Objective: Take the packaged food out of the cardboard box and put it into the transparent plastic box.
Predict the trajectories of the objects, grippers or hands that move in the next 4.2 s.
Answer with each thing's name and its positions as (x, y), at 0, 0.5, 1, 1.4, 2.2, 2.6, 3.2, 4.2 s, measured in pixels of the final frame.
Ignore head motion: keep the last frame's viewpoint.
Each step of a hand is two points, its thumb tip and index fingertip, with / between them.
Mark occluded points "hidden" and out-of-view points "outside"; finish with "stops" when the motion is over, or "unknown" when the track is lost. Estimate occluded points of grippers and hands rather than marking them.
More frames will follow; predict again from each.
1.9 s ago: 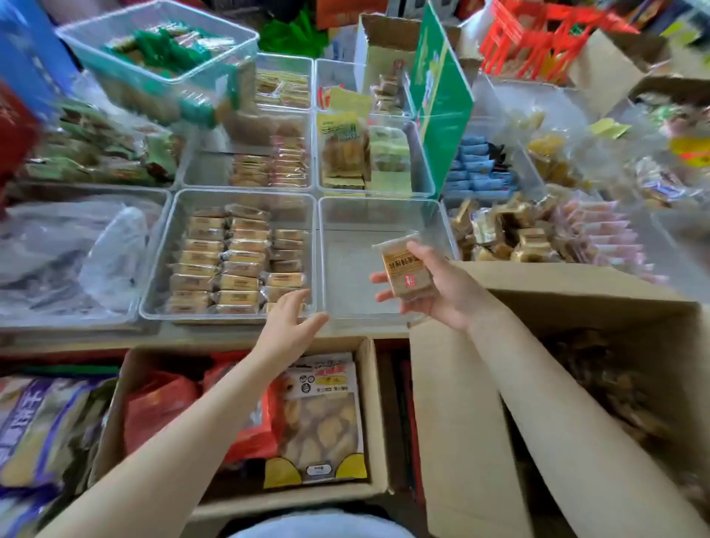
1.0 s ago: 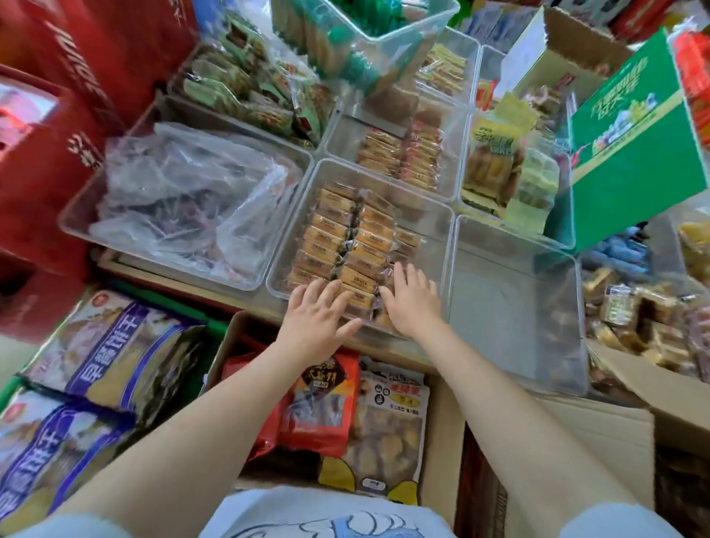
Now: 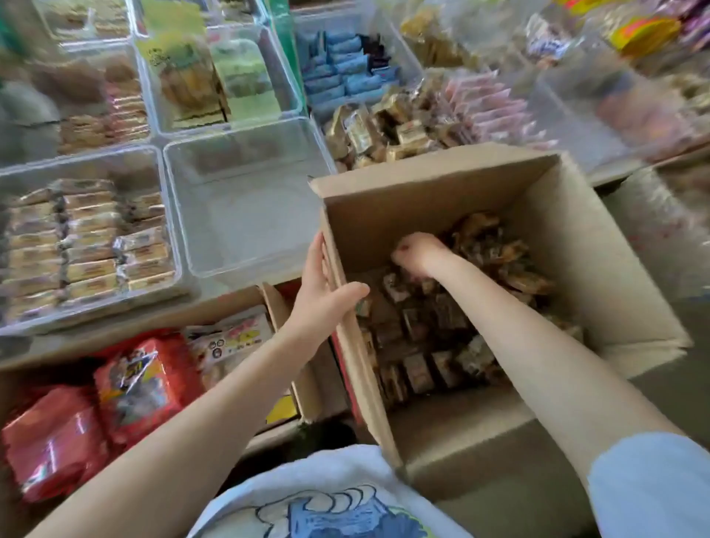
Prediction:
wrapped golden snack cake: hidden hidden hidden (380, 257) (140, 243) (105, 202) (144, 225) (144, 225)
left hand: (373, 287)/(332, 227) (358, 295)/(326, 232) (354, 296)/(326, 234) (357, 270)/(331, 237) (58, 220)/(98, 235) (75, 269)/(70, 249) (73, 265)/(69, 248) (362, 242)/(350, 202)
right hand: (394, 252)/(398, 259) (382, 284)/(377, 267) (379, 300)/(375, 279) (390, 228)/(377, 238) (137, 253)/(141, 234) (112, 198)/(103, 189) (111, 262)/(128, 234) (388, 254)/(392, 246)

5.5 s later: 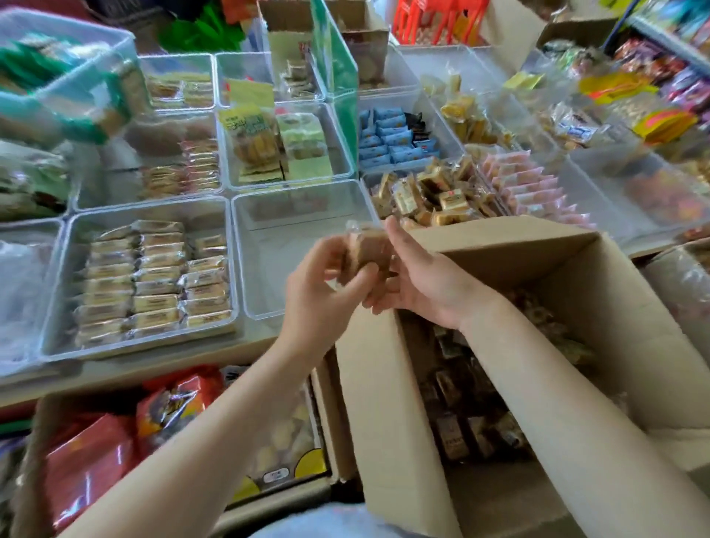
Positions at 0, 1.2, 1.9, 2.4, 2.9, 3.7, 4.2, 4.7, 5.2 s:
wrapped golden snack cake: (367, 253) (193, 249) (205, 252) stops
wrapped golden snack cake: hidden hidden hidden hidden hidden (452, 281) (215, 277) (195, 219) (200, 244)
left hand: (373, 266)/(361, 251) (151, 310)/(145, 284) (151, 314)/(142, 290) (401, 289)/(395, 249) (418, 299)/(414, 245) (450, 306)/(410, 236) (211, 303)/(185, 252) (122, 305)/(122, 282) (126, 306)/(121, 284)
right hand: (383, 221)/(346, 253) (200, 257)/(196, 246) (211, 267)/(209, 266) (455, 298)/(453, 308) (446, 330)/(439, 317) (466, 256)/(420, 264) (204, 266)/(198, 278) (197, 222)/(187, 214) (174, 256)/(198, 231)

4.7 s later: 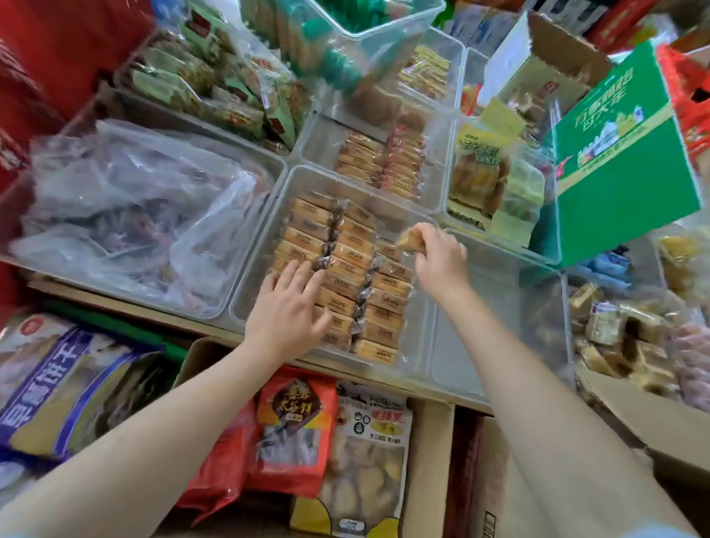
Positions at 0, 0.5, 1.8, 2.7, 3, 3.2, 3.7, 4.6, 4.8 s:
wrapped golden snack cake: (412, 238) (388, 256) (397, 257) stops
wrapped golden snack cake: hidden hidden hidden (681, 458) (506, 349) (450, 295) (395, 237) (401, 247) (401, 247)
left hand: (328, 306)/(321, 267) (325, 305)/(317, 267) (660, 498)/(684, 437) (690, 454)/(663, 420) (472, 314)/(462, 314) (346, 306)/(335, 273) (339, 301)/(328, 274) (336, 305)/(328, 279) (332, 313)/(325, 277)
right hand: (424, 252)/(415, 235) (371, 262)/(395, 243) (611, 488)/(615, 469) (703, 480)/(660, 442) (510, 365)/(506, 349) (453, 309)/(462, 297) (411, 242)/(402, 234) (372, 276)/(386, 253) (441, 353)/(428, 357)

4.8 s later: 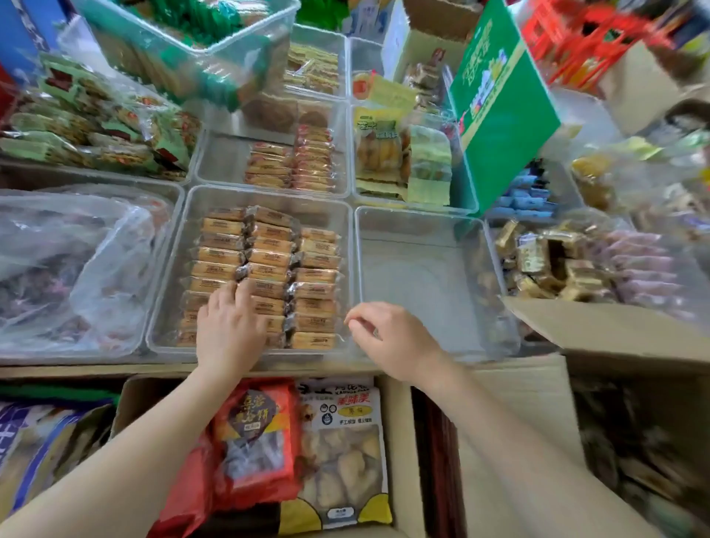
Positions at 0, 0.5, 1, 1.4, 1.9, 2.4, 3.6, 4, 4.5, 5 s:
wrapped golden snack cake: hidden hidden (580, 387) (574, 372) (607, 350) (374, 334) (314, 227) (318, 227) stops
left hand: (257, 315)/(244, 284) (643, 421)/(623, 353) (593, 427)/(590, 368) (604, 418)/(594, 370) (618, 385)/(619, 369) (384, 325)/(381, 297) (248, 303)/(233, 279) (246, 303)/(233, 282) (302, 325)/(291, 308) (655, 500)/(609, 422)
right hand: (354, 320)/(348, 327) (631, 402)/(622, 409) (596, 378)/(582, 370) (605, 367)/(574, 371) outside/(626, 356) (382, 345)/(377, 319) (309, 227)/(313, 226) (292, 245)/(310, 227) (431, 331)/(427, 344) outside

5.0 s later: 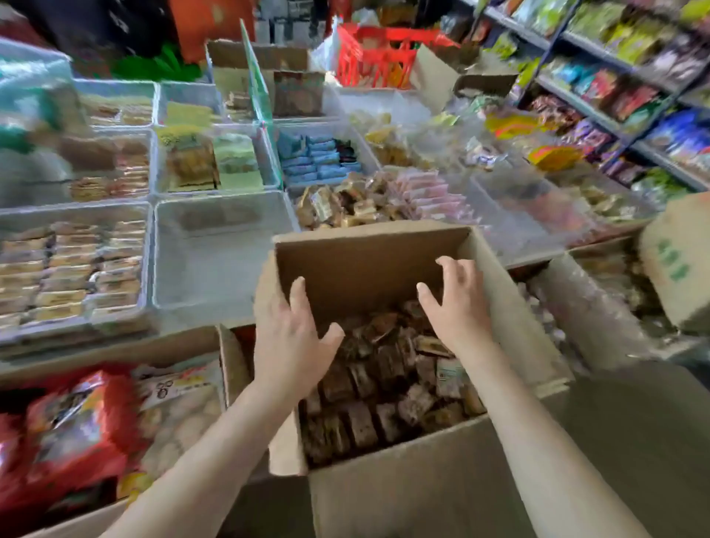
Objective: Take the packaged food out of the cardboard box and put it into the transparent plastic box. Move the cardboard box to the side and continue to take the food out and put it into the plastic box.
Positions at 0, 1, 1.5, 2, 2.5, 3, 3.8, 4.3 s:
large open cardboard box: (399, 355) (399, 349) (409, 351) (471, 323) (540, 334) (512, 319) (513, 323) (507, 325)
left hand: (335, 322)/(295, 278) (286, 278)/(279, 319) (295, 289)/(293, 324) (422, 257)/(435, 308) (508, 284)/(511, 316) (491, 252)/(498, 281) (483, 251)/(475, 264) (484, 243)/(483, 262)
right hand: (422, 283)/(439, 263) (340, 242)/(366, 244) (356, 238)/(384, 253) (477, 184)/(489, 206) (529, 230)/(543, 235) (504, 213)/(509, 217) (466, 309)/(456, 298) (532, 217)/(516, 242)

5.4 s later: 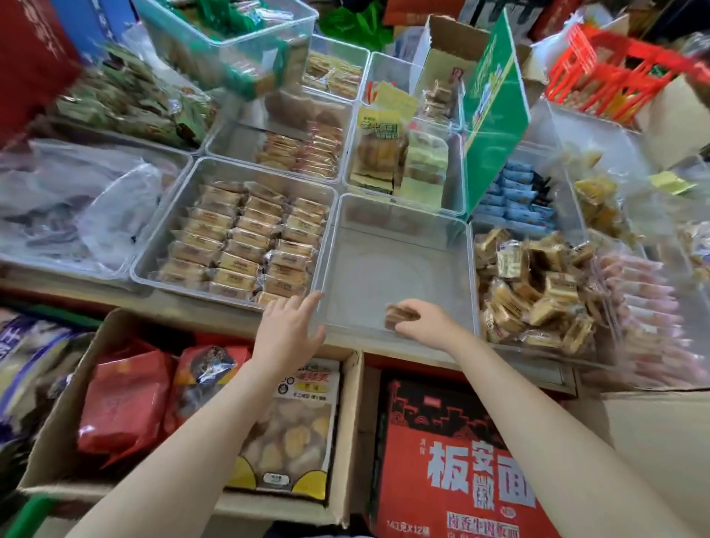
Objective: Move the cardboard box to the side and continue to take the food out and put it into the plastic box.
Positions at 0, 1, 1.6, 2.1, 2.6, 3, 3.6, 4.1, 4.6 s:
wrapped brown snack cake: (401, 317) (349, 315) (349, 315) (349, 315) (349, 315) (349, 315) (349, 315) (349, 315) hidden
wrapped snack cake with pale label: hidden hidden hidden hidden (529, 425) (516, 414) (561, 333) (401, 300) (347, 321)
left hand: (325, 322)/(317, 287) (326, 341)/(326, 321) (446, 376)/(447, 372) outside outside (705, 460)/outside (665, 381)/(661, 347) (349, 316)/(312, 279) (347, 320)/(310, 286)
right hand: (397, 327)/(392, 315) (374, 334)/(385, 347) (523, 352)/(517, 367) outside (596, 451)/(588, 414) (577, 453)/(572, 436) (693, 393)/(677, 360) (427, 297)/(419, 295) (339, 309)/(355, 296)

